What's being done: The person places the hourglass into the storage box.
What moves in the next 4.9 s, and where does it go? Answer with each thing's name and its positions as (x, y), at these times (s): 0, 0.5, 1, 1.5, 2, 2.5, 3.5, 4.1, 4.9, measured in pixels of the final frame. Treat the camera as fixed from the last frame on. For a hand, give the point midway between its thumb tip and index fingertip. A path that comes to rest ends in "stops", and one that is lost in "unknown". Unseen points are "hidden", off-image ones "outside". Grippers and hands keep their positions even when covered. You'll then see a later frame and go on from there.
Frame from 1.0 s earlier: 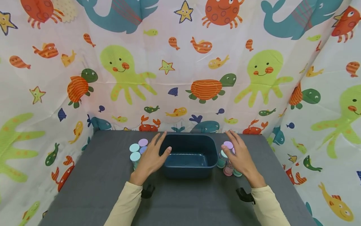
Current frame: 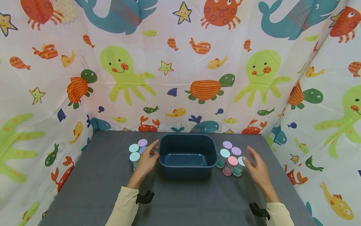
teal hourglass: (240, 166) (240, 166) (240, 166) (240, 167) (244, 162) (245, 156) (222, 144) (207, 142) (190, 145)
right hand: (245, 152) (245, 156) (241, 159) (242, 159) (247, 155) (248, 149) (224, 137) (210, 136) (190, 138)

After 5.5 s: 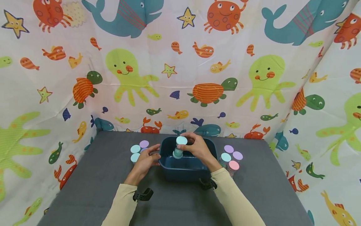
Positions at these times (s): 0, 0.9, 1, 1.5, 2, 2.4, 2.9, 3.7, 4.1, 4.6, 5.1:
teal hourglass: (180, 147) (174, 151) (174, 152) (172, 153) stops
right hand: (180, 141) (173, 145) (172, 145) (172, 147) (172, 149) (172, 148) (175, 146) (186, 141) (195, 139) (209, 140) (223, 144)

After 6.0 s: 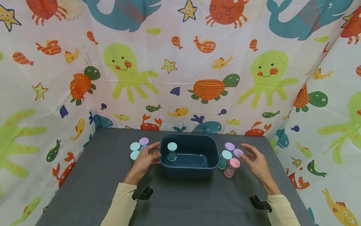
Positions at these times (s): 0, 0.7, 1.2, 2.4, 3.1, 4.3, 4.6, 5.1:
purple hourglass: (236, 156) (236, 156) (237, 156) (239, 157) (250, 159) (239, 145) (230, 143) (216, 143)
right hand: (240, 149) (242, 152) (241, 152) (241, 153) (253, 151) (242, 138) (234, 136) (219, 135)

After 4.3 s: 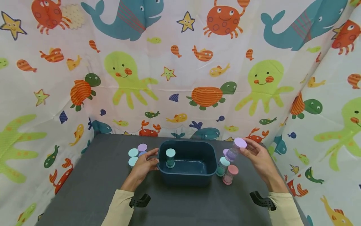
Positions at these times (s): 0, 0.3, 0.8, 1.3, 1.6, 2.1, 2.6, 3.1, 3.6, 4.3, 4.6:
purple hourglass: (235, 149) (227, 148) (212, 148) (199, 150) (192, 152) (185, 152) (181, 155) (181, 157) stops
right hand: (240, 144) (232, 142) (217, 141) (202, 144) (195, 145) (188, 147) (183, 149) (182, 152) stops

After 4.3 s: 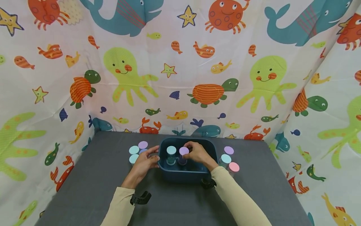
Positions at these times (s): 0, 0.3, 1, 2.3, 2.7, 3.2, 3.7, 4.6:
right hand: (185, 152) (184, 151) (184, 150) (205, 143) (216, 144) (228, 149) (235, 156) (234, 164)

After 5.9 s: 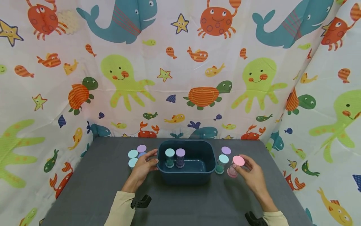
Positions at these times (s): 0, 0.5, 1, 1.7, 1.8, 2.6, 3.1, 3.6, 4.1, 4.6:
pink hourglass: (235, 166) (233, 160) (225, 153) (208, 152) (206, 151) (194, 151) (193, 153) (191, 153) (190, 156) (190, 158)
right hand: (237, 159) (234, 152) (226, 146) (209, 145) (207, 145) (195, 146) (194, 147) (192, 149) (192, 151) (191, 153)

